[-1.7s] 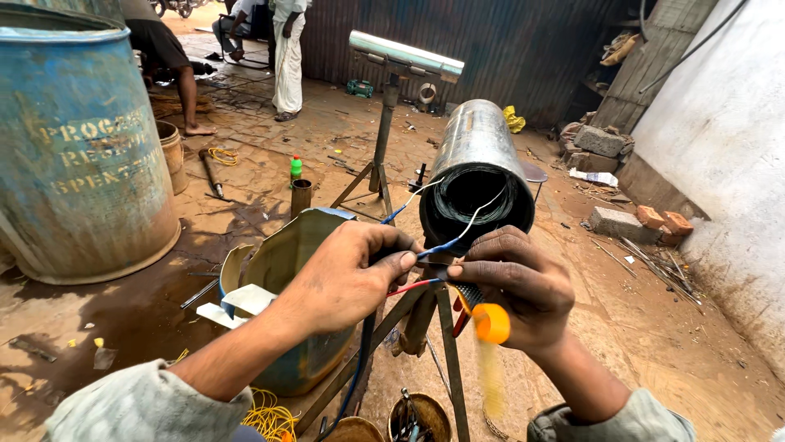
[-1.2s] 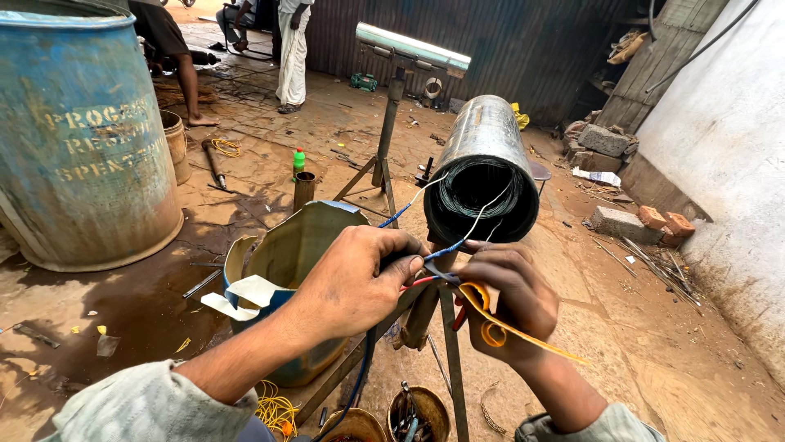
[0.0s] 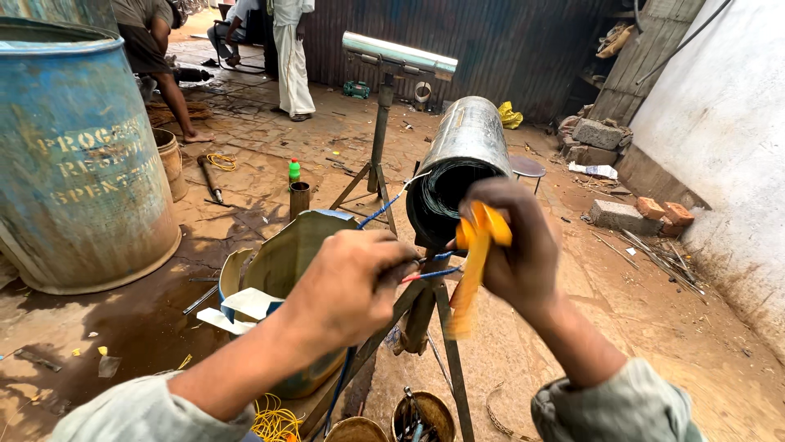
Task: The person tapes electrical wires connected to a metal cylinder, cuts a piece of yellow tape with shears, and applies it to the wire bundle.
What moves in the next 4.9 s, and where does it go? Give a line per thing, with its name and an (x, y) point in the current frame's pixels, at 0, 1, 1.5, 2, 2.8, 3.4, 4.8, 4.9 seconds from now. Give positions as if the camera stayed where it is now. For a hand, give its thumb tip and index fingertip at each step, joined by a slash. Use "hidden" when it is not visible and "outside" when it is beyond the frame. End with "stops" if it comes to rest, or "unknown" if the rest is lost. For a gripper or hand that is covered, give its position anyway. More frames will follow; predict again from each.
black tape with yellow backing: (478, 233) (450, 290) (433, 202) (435, 266) (451, 277) (430, 261) (442, 233) (458, 246)
black cable with colored wires: (420, 266) (404, 273) (418, 258) (411, 279) (418, 257) (416, 257) (415, 265) (417, 275)
left hand: (404, 267)/(415, 256) (421, 250)/(437, 252) (410, 258)/(420, 250) (428, 266)/(438, 267) (412, 246)/(424, 236) (420, 247)/(434, 250) (420, 254)/(430, 247) (430, 258)/(438, 259)
right hand: (450, 222)/(454, 207) (439, 275)/(449, 254) (444, 237)/(434, 191) (453, 260)/(435, 224) (446, 267)/(451, 253) (446, 233)/(448, 183) (454, 258)/(431, 195) (449, 251)/(440, 156)

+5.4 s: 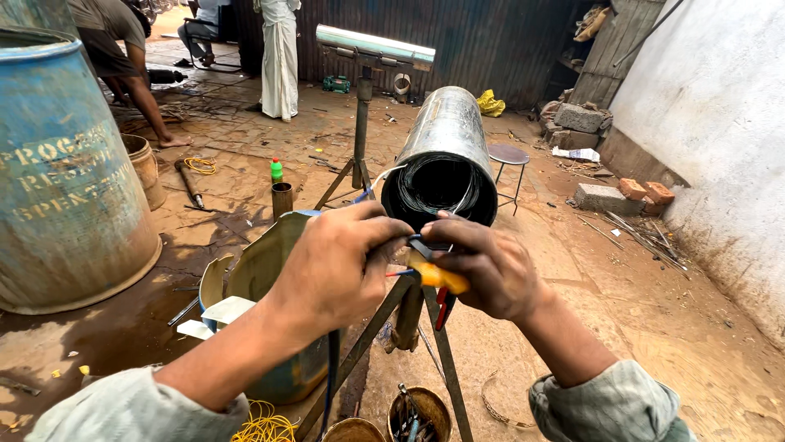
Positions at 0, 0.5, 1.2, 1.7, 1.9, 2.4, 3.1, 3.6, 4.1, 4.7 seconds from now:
black tape with yellow backing: (439, 275) (417, 255) (410, 214) (415, 253) (436, 275) (410, 248) (412, 258) (419, 264) (426, 270) (593, 203)
black cable with colored wires: (402, 258) (391, 266) (390, 267) (397, 270) (395, 270) (385, 274) (380, 275) (386, 265) (381, 282) (423, 285)
left hand: (394, 245)/(405, 235) (399, 248)/(414, 243) (399, 243)/(411, 236) (407, 246)/(413, 242) (402, 241)/(412, 232) (396, 246)/(407, 239) (396, 241)/(407, 234) (379, 254)/(405, 227) (407, 249)/(423, 243) (414, 272)/(425, 247)
right hand: (428, 265)/(434, 249) (428, 236)/(412, 190) (426, 238)/(419, 174) (424, 229)/(432, 210) (421, 262)/(432, 247) (424, 240)/(416, 188) (415, 247)/(424, 226) (401, 216)/(400, 198) (435, 251)/(422, 232) (582, 200)/(587, 193)

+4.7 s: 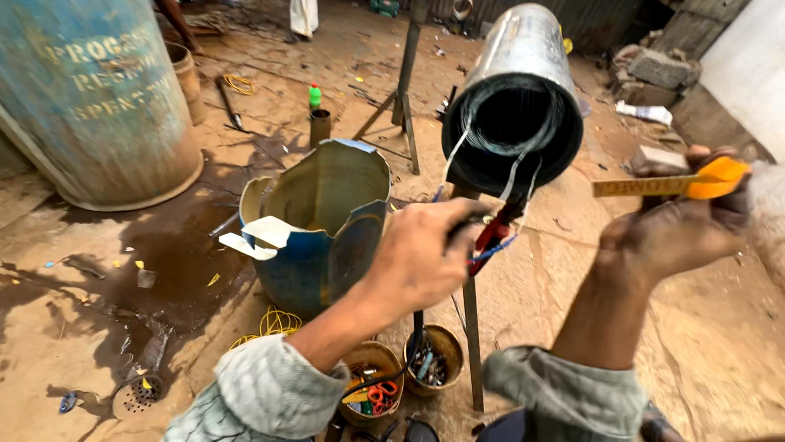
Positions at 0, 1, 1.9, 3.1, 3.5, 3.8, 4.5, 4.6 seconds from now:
black tape with yellow backing: (711, 179) (445, 392) (464, 378) (456, 295) (451, 299) (436, 309) (419, 234) (470, 249)
black cable with colored wires: (472, 246) (448, 286) (448, 286) (439, 268) (438, 266) (443, 268) (435, 258) (436, 249)
left hand: (474, 231)/(491, 206) (434, 396)/(435, 381) (461, 392)/(454, 384) (425, 272)/(427, 250) (427, 274)/(429, 263) (430, 274)/(436, 265) (418, 268)/(423, 250) (413, 264)/(418, 243)
right hand: (697, 174)/(706, 166) (466, 401)/(459, 391) (501, 388)/(493, 381) (451, 260)/(449, 253) (446, 270)/(446, 266) (450, 253)/(471, 243) (444, 217)/(441, 206) (440, 224)/(437, 213)

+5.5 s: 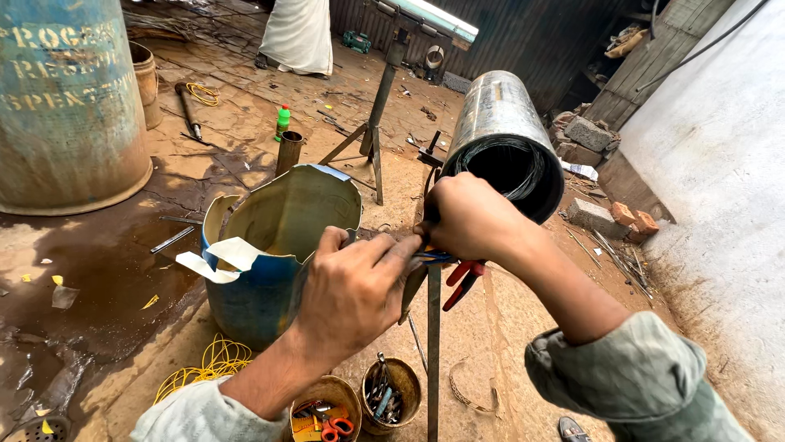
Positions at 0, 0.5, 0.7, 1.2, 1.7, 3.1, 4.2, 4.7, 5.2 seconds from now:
black tape with yellow backing: (425, 262) (407, 257) (406, 264) (408, 260) (448, 155) (413, 269) hidden (423, 260) (479, 280)
black cable with colored wires: (423, 255) (399, 262) (399, 263) (399, 260) (411, 252) (403, 237) (412, 234) (391, 244) (388, 244)
left hand: (405, 267)/(413, 248) (399, 240)/(413, 243) (400, 243)/(415, 244) (402, 247)/(414, 249) (393, 256)/(409, 240) (415, 221)/(426, 226) (398, 233)/(409, 215) (406, 216)/(415, 227) (399, 222)/(409, 226)
right hand: (418, 215)/(432, 214) (428, 274)/(429, 255) (433, 252)/(437, 238) (427, 255)/(430, 240) (437, 193)/(441, 186) (434, 209)/(441, 153) (411, 196)/(415, 178) (430, 254)/(440, 233) (415, 251)/(448, 237)

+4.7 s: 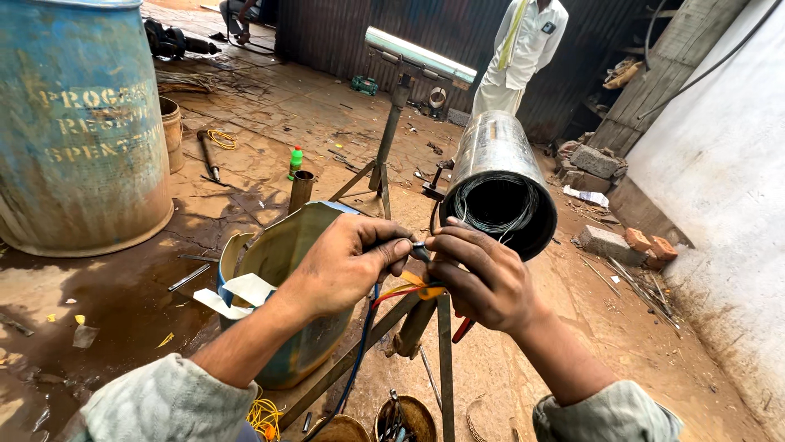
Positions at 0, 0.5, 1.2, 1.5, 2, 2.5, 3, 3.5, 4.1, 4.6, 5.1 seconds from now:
black tape with yellow backing: (422, 286) (474, 304) (408, 221) (417, 277) (409, 220) (442, 281) (418, 252) (414, 238) (437, 189) (433, 286) (415, 263)
black cable with colored wires: (395, 273) (392, 272) (407, 268) (396, 278) (412, 258) (405, 265) (394, 275) (403, 267) (403, 269) (398, 277) (392, 282)
left hand: (406, 245)/(416, 255) (399, 251)/(409, 254) (406, 252)/(418, 247) (417, 243)/(428, 252) (405, 251)/(415, 236) (405, 251)/(419, 245) (413, 248)/(422, 244) (395, 251)/(423, 230) (397, 252)/(416, 236) (402, 251)/(416, 245) (411, 251)/(421, 248)
right hand: (429, 281)/(437, 260) (414, 277)/(443, 264) (436, 238)/(420, 194) (435, 250)/(442, 222) (429, 233)/(425, 214) (448, 248)/(462, 237) (431, 232)/(441, 175) (423, 230)/(430, 218) (432, 224)/(433, 215) (435, 261)/(442, 242) (447, 240)/(436, 190)

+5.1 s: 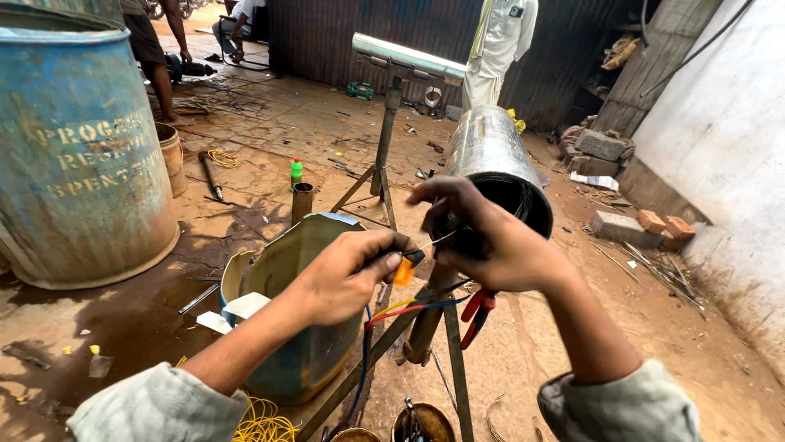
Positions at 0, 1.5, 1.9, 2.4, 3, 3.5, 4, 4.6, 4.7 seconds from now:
black tape with yellow backing: (405, 268) (618, 215) outside outside outside outside (478, 400) (491, 377) (467, 359)
black cable with colored wires: (386, 289) (420, 306) (426, 340) (426, 340) (426, 340) (426, 340) (467, 333) (441, 302) (435, 298)
left hand: (400, 256)/(410, 252) (424, 290)/(435, 274) outside outside outside outside (453, 340)/(469, 315) (437, 313)/(439, 309) (422, 319)/(433, 309)
right hand: (437, 241)/(420, 190) (571, 218)/(563, 217) outside outside outside outside (511, 352)/(494, 341) (523, 323)/(507, 318) (503, 323)/(491, 312)

